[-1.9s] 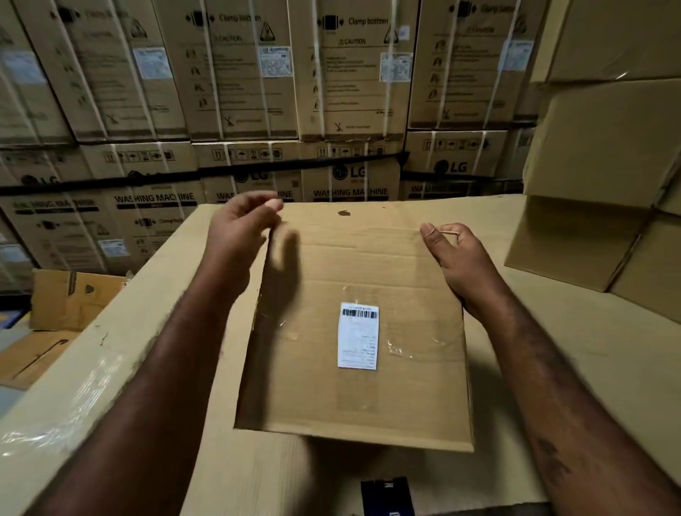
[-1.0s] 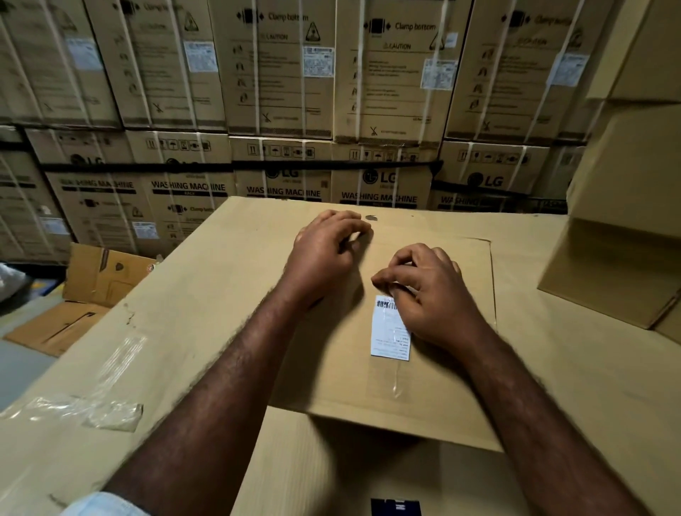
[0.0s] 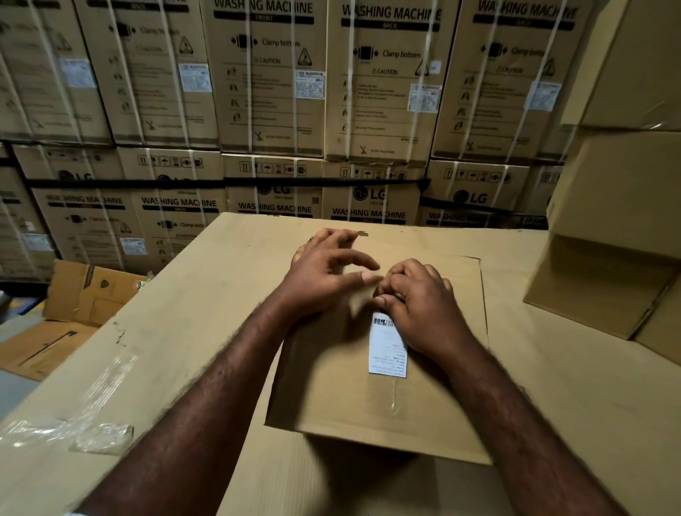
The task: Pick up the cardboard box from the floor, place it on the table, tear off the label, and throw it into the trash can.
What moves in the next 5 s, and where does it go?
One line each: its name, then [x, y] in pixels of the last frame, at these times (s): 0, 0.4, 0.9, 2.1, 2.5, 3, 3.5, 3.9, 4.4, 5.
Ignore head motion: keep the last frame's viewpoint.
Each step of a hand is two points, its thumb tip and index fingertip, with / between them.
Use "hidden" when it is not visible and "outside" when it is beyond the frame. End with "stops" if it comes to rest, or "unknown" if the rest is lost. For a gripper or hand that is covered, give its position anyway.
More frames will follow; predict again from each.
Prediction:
plain cardboard box: [381, 356] [381, 356] [381, 356] [384, 343] [384, 344] [386, 344] [380, 331] [371, 332] [388, 354] [393, 358]
white barcode label with tape: [388, 345] [391, 348] [390, 351] [388, 324] [393, 312] [395, 306] [337, 238] [350, 240] [368, 240] [372, 250]
left hand: [373, 275]/[380, 262] [396, 327]/[376, 283] [393, 325]/[370, 299] [395, 293]/[390, 300] [389, 326]/[391, 313] [395, 328]/[397, 322] [353, 259]/[351, 257] [363, 261]/[363, 258] [375, 256]/[373, 254] [375, 264]/[365, 262]
right hand: [375, 296]/[376, 293] [375, 288]/[376, 291] [378, 302]/[378, 298] [392, 343]/[401, 339] [400, 329]/[407, 337] [399, 320]/[405, 333] [356, 378]/[378, 325] [336, 318]/[361, 296] [364, 302]/[386, 290] [357, 298]/[392, 287]

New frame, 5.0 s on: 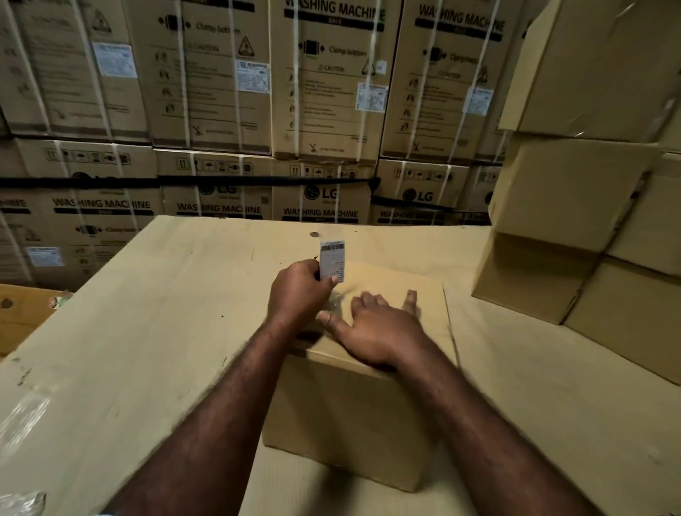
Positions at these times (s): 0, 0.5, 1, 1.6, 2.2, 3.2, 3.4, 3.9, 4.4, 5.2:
plain cardboard box: [360, 375] [358, 368] [358, 371] [410, 392] outside outside stops
white barcode label with tape: [332, 261] [324, 249] [319, 248] [382, 250] [650, 314] outside outside outside outside outside
left hand: [334, 273]/[324, 271] [331, 263]/[323, 261] [325, 261]/[320, 258] [393, 271]/[393, 268] [668, 342]/[671, 340] outside outside outside outside outside
right hand: [319, 315]/[353, 296] [322, 320]/[359, 299] [347, 382]/[383, 314] [451, 405]/[491, 360] outside outside outside outside outside outside

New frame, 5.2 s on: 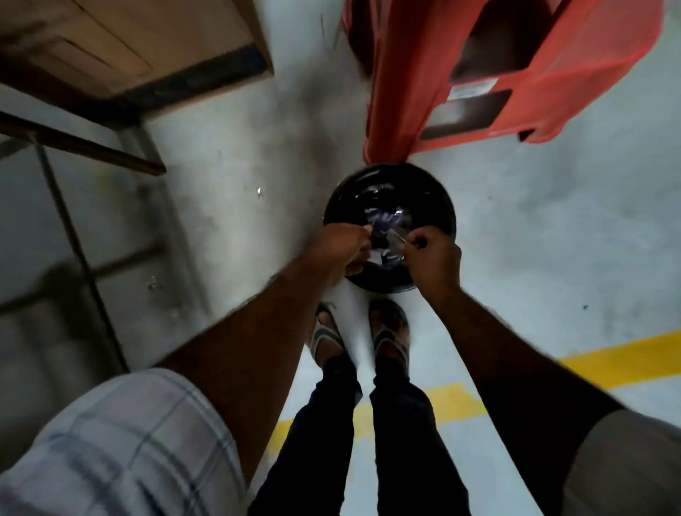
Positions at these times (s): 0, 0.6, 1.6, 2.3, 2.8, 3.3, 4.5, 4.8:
white barcode label with tape: [392, 236] [378, 221] hidden hidden hidden hidden hidden hidden
left hand: [370, 229]/[372, 237] [353, 232]/[355, 237] unknown
right hand: [405, 245]/[405, 245] [388, 247]/[385, 241] unknown

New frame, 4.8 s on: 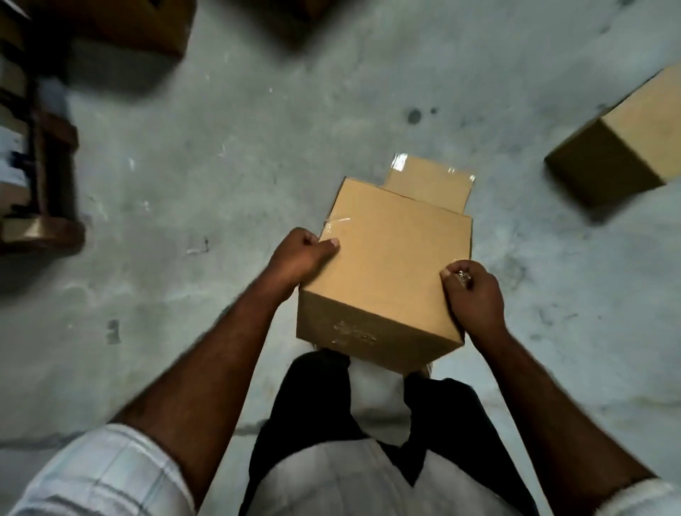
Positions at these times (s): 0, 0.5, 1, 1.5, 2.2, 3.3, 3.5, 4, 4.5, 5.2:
scuffed cardboard box: [385, 275] [680, 223] outside hidden hidden hidden hidden hidden hidden hidden
left hand: [337, 236]/[322, 248] outside/[618, 64] unknown
right hand: [446, 274]/[446, 272] outside unknown

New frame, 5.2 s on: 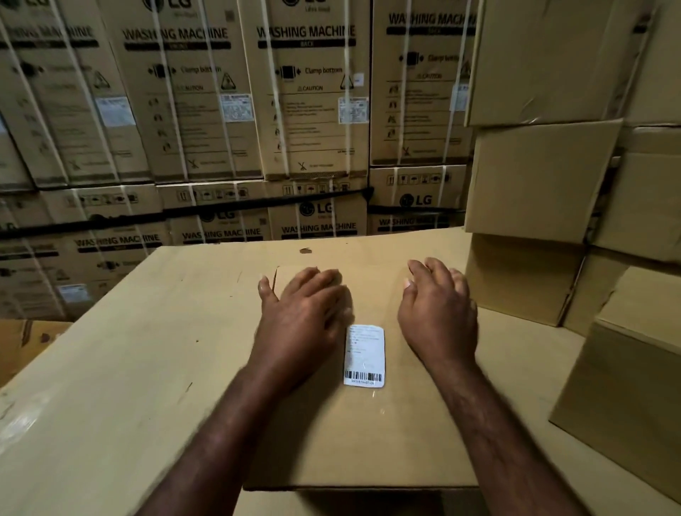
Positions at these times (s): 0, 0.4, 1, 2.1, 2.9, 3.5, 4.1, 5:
left hand: [347, 306]/[346, 285] [355, 299]/[356, 294] [354, 293]/[351, 286] [307, 276]/[304, 263] [302, 278]/[300, 263] [302, 281]/[300, 264] [302, 282]/[300, 268] [304, 279]/[300, 262]
right hand: [411, 287]/[413, 262] [405, 284]/[408, 265] [402, 286]/[406, 269] [350, 312]/[340, 299] [351, 324]/[342, 322] [350, 329]/[332, 321] [352, 321]/[328, 312] [339, 316]/[337, 314]

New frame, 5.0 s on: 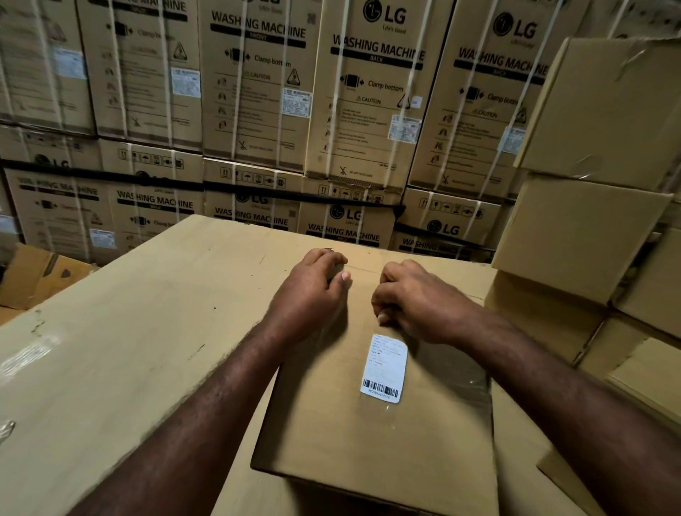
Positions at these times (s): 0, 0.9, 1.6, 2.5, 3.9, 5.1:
white barcode label with tape: [384, 368] [384, 368] [396, 370] [411, 381] [366, 303] [362, 308]
left hand: [346, 269]/[344, 254] [344, 269]/[343, 257] [378, 312]/[374, 292] [422, 359]/[402, 325] [351, 269]/[344, 257] [350, 281]/[343, 273]
right hand: [371, 310]/[370, 308] [370, 310]/[371, 309] [387, 317]/[384, 311] [405, 332]/[391, 307] [376, 370]/[387, 347] [379, 331]/[373, 311]

